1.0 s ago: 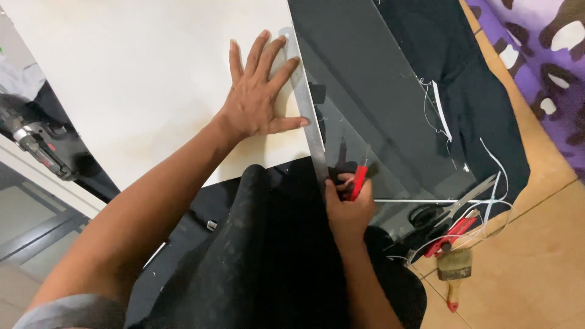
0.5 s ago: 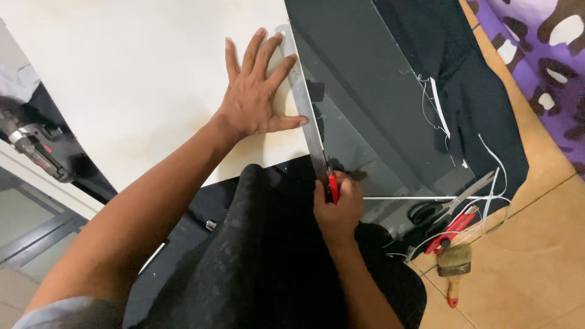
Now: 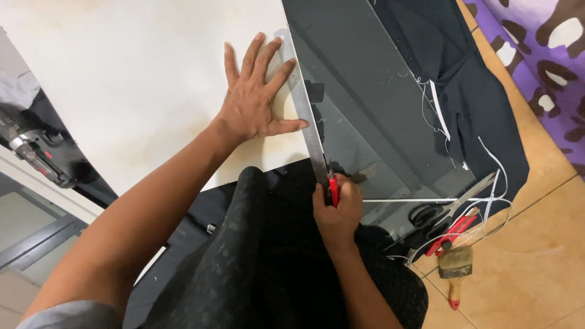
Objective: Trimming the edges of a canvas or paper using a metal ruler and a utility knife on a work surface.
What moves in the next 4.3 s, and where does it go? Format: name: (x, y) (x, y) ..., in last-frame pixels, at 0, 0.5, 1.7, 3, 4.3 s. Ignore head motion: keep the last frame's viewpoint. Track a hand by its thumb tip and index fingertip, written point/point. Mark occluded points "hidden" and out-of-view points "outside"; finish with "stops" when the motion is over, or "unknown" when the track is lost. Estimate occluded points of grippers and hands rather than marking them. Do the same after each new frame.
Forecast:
red utility knife: (334, 190) (333, 188) (334, 189) (338, 189) (331, 109)
left hand: (308, 127)/(294, 60) (306, 127)/(294, 59) (305, 128)/(292, 61) (305, 129)/(294, 60) (311, 129)/(286, 50)
right hand: (320, 185)/(333, 182) (319, 185)/(333, 180) (318, 186)/(330, 183) (319, 187)/(328, 183) (324, 126)/(336, 102)

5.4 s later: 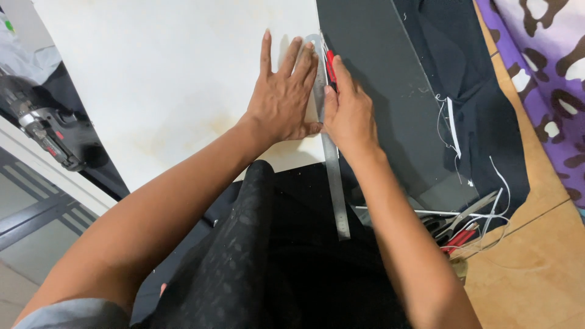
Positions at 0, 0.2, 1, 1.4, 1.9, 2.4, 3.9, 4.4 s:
red utility knife: (331, 69) (330, 69) (335, 111) (339, 143) (342, 156) (343, 155) (359, 157) (402, 149)
metal ruler: (329, 142) (328, 138) (326, 135) (327, 136) (326, 138) (326, 139) (328, 132) (377, 120)
left hand: (327, 130)/(317, 56) (326, 129)/(319, 56) (329, 129)/(317, 56) (330, 130)/(317, 57) (326, 127)/(316, 60) (329, 129)/(320, 69) (322, 172)/(316, 103) (282, 173)/(282, 154)
right hand: (329, 88)/(338, 58) (328, 92)/(335, 59) (335, 135)/(340, 104) (337, 165)/(344, 137) (333, 174)/(348, 146) (333, 176)/(348, 146) (332, 166)/(353, 161) (372, 163)/(388, 158)

